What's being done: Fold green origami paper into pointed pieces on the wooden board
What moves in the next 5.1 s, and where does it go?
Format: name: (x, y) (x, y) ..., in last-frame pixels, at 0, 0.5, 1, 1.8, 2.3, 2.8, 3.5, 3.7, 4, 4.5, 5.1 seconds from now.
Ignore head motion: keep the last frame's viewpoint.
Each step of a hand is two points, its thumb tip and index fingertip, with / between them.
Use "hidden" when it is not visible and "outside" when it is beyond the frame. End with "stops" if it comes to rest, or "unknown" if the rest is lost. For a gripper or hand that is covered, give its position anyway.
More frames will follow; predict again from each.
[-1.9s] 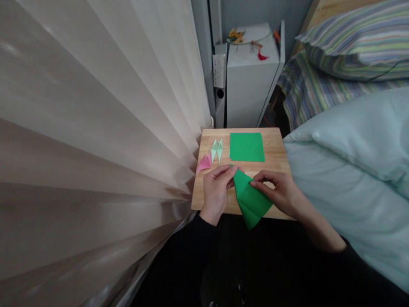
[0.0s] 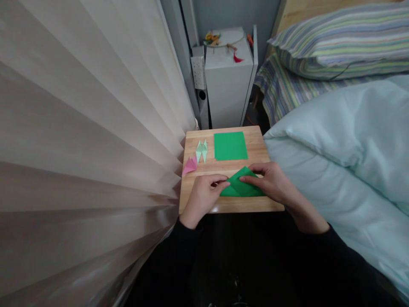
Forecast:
folded green origami paper: (242, 185) (241, 185) (243, 179) (233, 180) (232, 179) (232, 179) (237, 216) (236, 209) (246, 185) (225, 166) (219, 171)
left hand: (230, 182)/(232, 181) (230, 182)/(233, 181) (227, 180)/(226, 177) (220, 167)/(215, 165) (201, 160)/(206, 161) (213, 165)/(209, 170) (241, 182)/(239, 185) (242, 184)/(237, 189) (235, 184)/(232, 185) (224, 170)/(224, 176) (225, 170)/(219, 166)
right hand: (240, 177)/(241, 180) (239, 176)/(241, 180) (242, 171)/(244, 174) (237, 173)/(241, 176) (238, 173)/(241, 176) (237, 173)/(240, 177) (231, 179)/(234, 183) (233, 176)/(237, 181) (253, 160)/(256, 164) (224, 192)/(220, 199) (235, 169)/(240, 164)

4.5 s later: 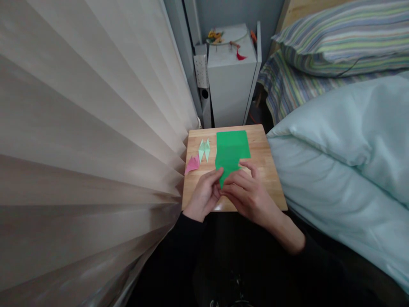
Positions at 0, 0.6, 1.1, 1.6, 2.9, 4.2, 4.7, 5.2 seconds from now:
folded green origami paper: (228, 165) (221, 170) (223, 175) (222, 179) (227, 181) (237, 167) (227, 186) (233, 198)
left hand: (226, 168)/(227, 175) (228, 169)/(222, 165) (233, 171)/(224, 166) (230, 171)/(223, 169) (228, 169)/(220, 168) (200, 156)/(206, 165) (226, 174)/(227, 180) (237, 179)/(238, 176)
right hand: (226, 191)/(222, 197) (238, 167)/(242, 162) (238, 169)/(241, 172) (236, 170)/(241, 172) (236, 173)/(241, 178) (246, 169)/(247, 174) (229, 182)/(230, 177) (239, 172)/(243, 176)

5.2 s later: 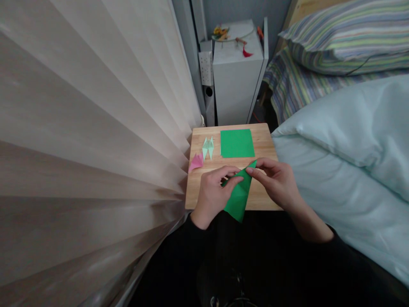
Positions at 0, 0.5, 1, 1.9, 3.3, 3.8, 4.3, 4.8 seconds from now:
folded green origami paper: (238, 195) (244, 203) (242, 212) (244, 217) (241, 202) (230, 191) (233, 195) (224, 186)
left hand: (243, 177)/(244, 174) (243, 176)/(244, 176) (244, 175)/(242, 178) (229, 166)/(228, 172) (243, 177)/(232, 188) (219, 164)/(214, 170) (240, 178)/(235, 174) (224, 168)/(217, 163)
right hand: (245, 170)/(249, 174) (241, 175)/(246, 178) (236, 180)/(238, 186) (234, 183)/(234, 190) (235, 182)/(234, 188) (237, 183)/(240, 191) (238, 179)/(236, 188) (243, 179)/(245, 189)

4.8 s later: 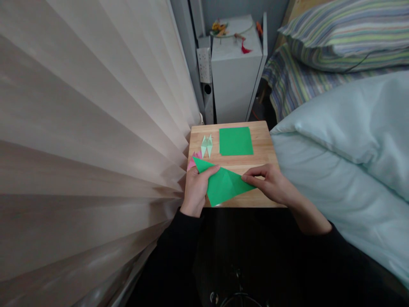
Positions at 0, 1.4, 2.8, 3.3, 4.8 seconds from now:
folded green origami paper: (222, 183) (241, 193) (238, 170) (242, 179) (240, 174)
left hand: (222, 166)/(215, 161) (239, 172)/(241, 179) (231, 169)/(230, 175) (240, 176)/(232, 183) (221, 162)/(220, 155)
right hand: (241, 177)/(243, 187) (239, 173)/(251, 184) (240, 175)/(246, 182) (250, 159)/(253, 160) (247, 165)/(249, 164)

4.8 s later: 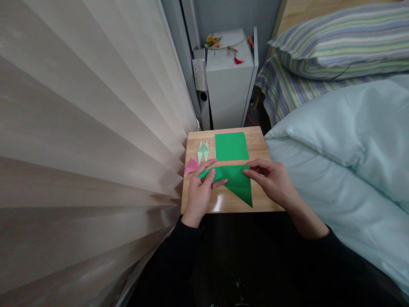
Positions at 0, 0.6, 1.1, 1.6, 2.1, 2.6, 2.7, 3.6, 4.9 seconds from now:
folded green origami paper: (235, 180) (222, 163) (229, 173) (223, 180) (223, 181) (223, 180) (223, 180) (234, 184) (238, 185)
left hand: (216, 168)/(216, 161) (226, 171)/(226, 178) (219, 169)/(215, 162) (216, 172)/(216, 160) (217, 168)/(221, 164) (217, 168)/(220, 164) (217, 168)/(220, 164) (231, 202)/(233, 188) (238, 195)/(237, 180)
right hand: (242, 170)/(243, 170) (230, 182)/(229, 184) (232, 178)/(233, 184) (228, 191)/(233, 196) (225, 190)/(234, 196) (225, 186)/(235, 195) (225, 186)/(236, 195) (234, 188)/(238, 197) (241, 180)/(241, 177)

